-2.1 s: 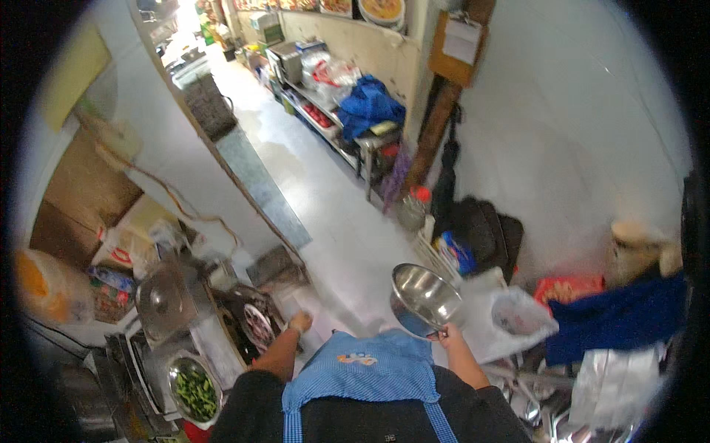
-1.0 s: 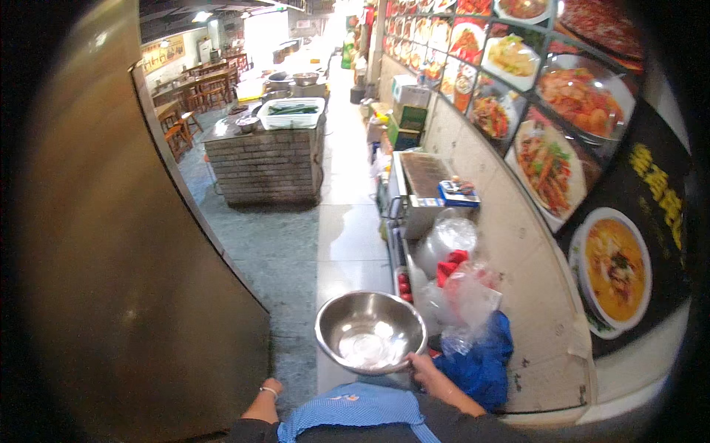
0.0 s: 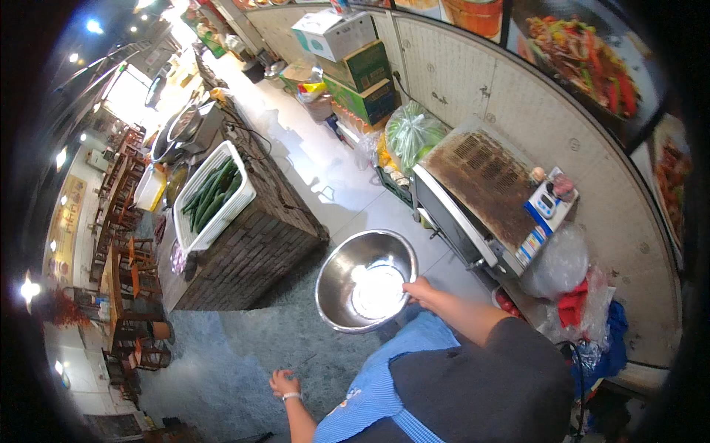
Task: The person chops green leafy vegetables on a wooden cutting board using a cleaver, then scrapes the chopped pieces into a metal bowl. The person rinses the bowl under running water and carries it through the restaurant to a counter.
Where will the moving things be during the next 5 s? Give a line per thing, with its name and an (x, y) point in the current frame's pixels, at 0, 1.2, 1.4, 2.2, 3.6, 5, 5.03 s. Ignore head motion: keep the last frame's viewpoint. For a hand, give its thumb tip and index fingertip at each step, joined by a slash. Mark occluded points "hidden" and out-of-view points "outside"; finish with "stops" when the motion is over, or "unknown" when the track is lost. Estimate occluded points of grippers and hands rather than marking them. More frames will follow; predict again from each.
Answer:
large stainless steel bowl: (366, 281) (259, 323) (231, 348) (177, 344) (173, 247) (150, 173) (148, 170)
left hand: (293, 381)/(290, 378) (309, 413)/(313, 411) (292, 418)/(294, 416) (244, 421)/(249, 421) (138, 297)/(140, 298) (128, 182)/(125, 181) (127, 181)/(123, 179)
right hand: (401, 290)/(402, 289) (274, 308)/(278, 308) (242, 330)/(245, 331) (177, 330)/(180, 330) (174, 252)/(176, 252) (150, 172)/(150, 172) (147, 172)/(148, 172)

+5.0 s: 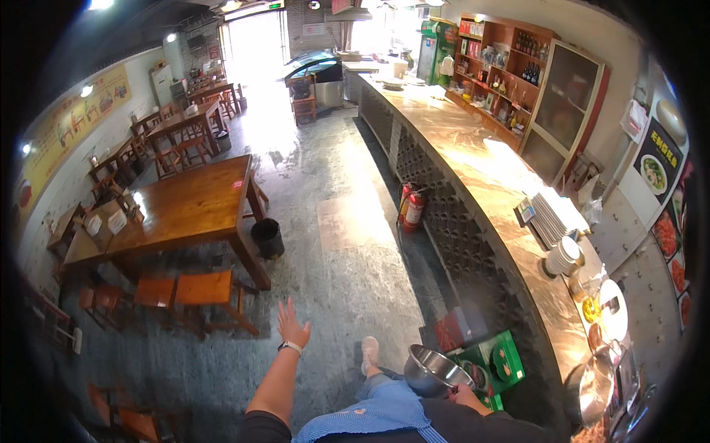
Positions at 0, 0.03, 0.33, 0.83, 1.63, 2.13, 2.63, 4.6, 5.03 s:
large stainless steel bowl: (437, 372) (439, 363) (434, 305) (399, 204) (385, 169) (369, 134) (358, 107) (389, 66) (402, 64)
left hand: (314, 325)/(296, 303) (310, 312)/(292, 289) (295, 335)/(291, 334) (289, 253)/(287, 256) (296, 171)/(293, 176) (304, 120)/(303, 121) (315, 100)/(316, 101) (382, 63)/(383, 65) (392, 63)/(393, 66)
right hand: (459, 388)/(460, 389) (451, 382)/(453, 383) (439, 320)/(440, 320) (411, 211)/(410, 213) (394, 171)/(392, 172) (376, 135)/(377, 137) (364, 108)/(364, 109) (384, 67)/(384, 67) (402, 64)/(402, 65)

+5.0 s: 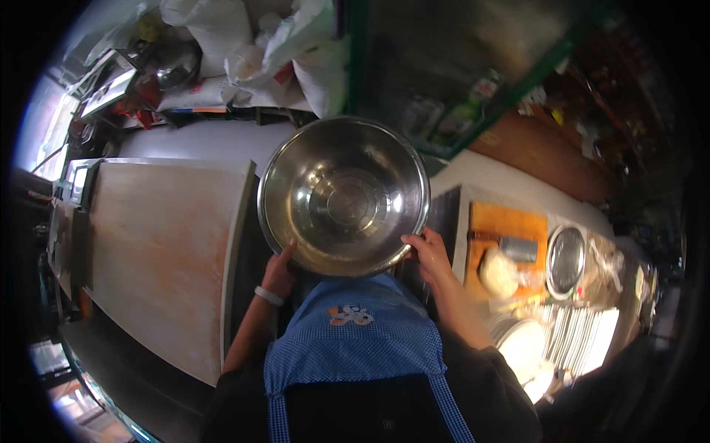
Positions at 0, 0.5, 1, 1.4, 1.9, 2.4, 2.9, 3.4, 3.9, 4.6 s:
large stainless steel bowl: (344, 197) (216, 59) (180, 66) (144, 106) (95, 100) (79, 107) (66, 120) (56, 135) (54, 152) (50, 172)
translucent green water bottle: hidden hidden (64, 185) (64, 185) (64, 185) (64, 185) (64, 185) (65, 184) (65, 186) (45, 164)
left hand: (288, 243)/(301, 241) (244, 165)/(242, 166) (208, 138)/(208, 138) (169, 149)/(168, 151) (125, 142)/(125, 144) (97, 138)/(99, 141) (74, 170)/(74, 179) (73, 184)/(69, 197) (70, 191)/(69, 200) (53, 167)/(50, 175)
right hand: (405, 236)/(405, 232) (314, 78)/(311, 84) (248, 73)/(247, 76) (181, 78)/(183, 90) (141, 95)/(147, 100) (121, 103)/(122, 104) (97, 115)/(98, 116) (83, 122)/(84, 122) (73, 151)/(75, 151) (73, 159)/(76, 161)

